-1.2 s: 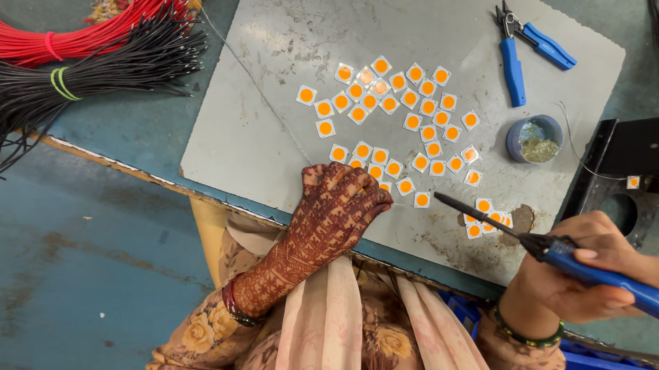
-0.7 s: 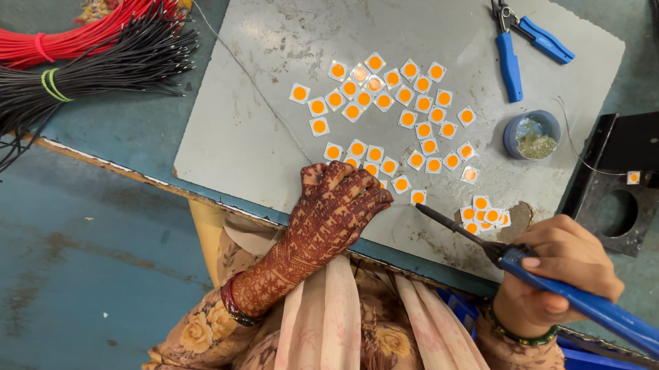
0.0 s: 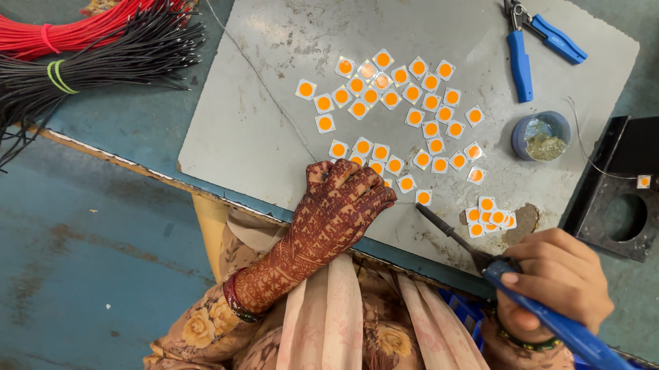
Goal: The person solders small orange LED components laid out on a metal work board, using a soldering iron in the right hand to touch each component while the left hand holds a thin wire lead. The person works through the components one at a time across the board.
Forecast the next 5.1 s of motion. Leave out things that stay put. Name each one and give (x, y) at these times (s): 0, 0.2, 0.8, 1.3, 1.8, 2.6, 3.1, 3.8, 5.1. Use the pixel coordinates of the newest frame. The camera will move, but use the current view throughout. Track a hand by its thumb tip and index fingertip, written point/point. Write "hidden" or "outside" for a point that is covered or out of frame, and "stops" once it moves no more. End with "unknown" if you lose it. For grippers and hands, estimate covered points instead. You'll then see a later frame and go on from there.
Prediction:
blue-handled soldering iron: (515, 285) (530, 303) (565, 276) (552, 262) (535, 242) (538, 232) (532, 226) (536, 241) (534, 249)
thin silver solder wire: (272, 98) (267, 95) (254, 101) (231, 105) (244, 74) (244, 75) (248, 78) (239, 79) (249, 81)
left hand: (377, 206)/(386, 193) (380, 203)/(382, 191) (372, 193)/(372, 179) (355, 192)/(356, 181) (385, 167)/(385, 153) (387, 161)/(389, 153) (385, 161)/(387, 151) (379, 174)/(382, 161) (383, 174)/(386, 161)
right hand: (522, 316)/(519, 270) (525, 318)/(547, 301) (626, 346)/(589, 290) (614, 323)/(584, 272) (544, 278)/(566, 238) (545, 259)/(556, 221) (532, 244)/(540, 206) (545, 273)/(563, 230) (549, 280)/(554, 236)

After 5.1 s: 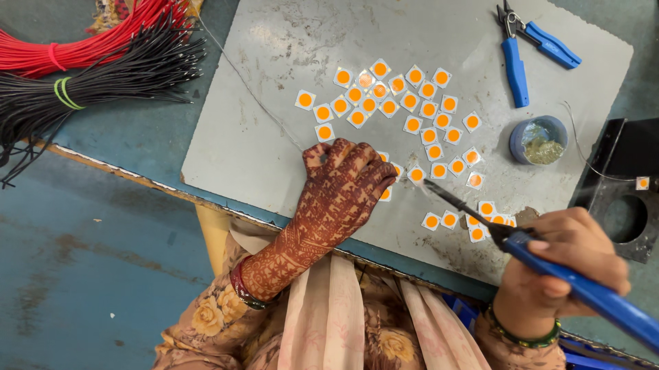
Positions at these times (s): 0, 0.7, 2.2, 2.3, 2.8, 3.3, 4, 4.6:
blue-handled soldering iron: (537, 257) (548, 249) (519, 214) (521, 218) (519, 240) (519, 243) (556, 244) (554, 252)
thin silver solder wire: (253, 96) (261, 89) (237, 96) (237, 97) (253, 99) (258, 99) (253, 98) (262, 103)
square orange LED chip: (416, 175) (427, 183) (436, 181) stops
square orange LED chip: (396, 171) (396, 171) (396, 171) (396, 171) (396, 171) (396, 171) (396, 171) (422, 178)
left hand: (386, 183)/(388, 170) (391, 182)/(394, 169) (368, 164)/(366, 153) (370, 171)/(369, 157) (377, 186)/(381, 175) (376, 185)/(381, 175) (377, 182)/(379, 167) (394, 185)/(394, 172)
right hand: (553, 288)/(557, 243) (578, 291)/(579, 248) (536, 245)/(548, 203) (548, 254)/(560, 213) (522, 263)/(535, 221) (515, 261)/(531, 220) (607, 291)/(590, 251) (599, 301)/(573, 249)

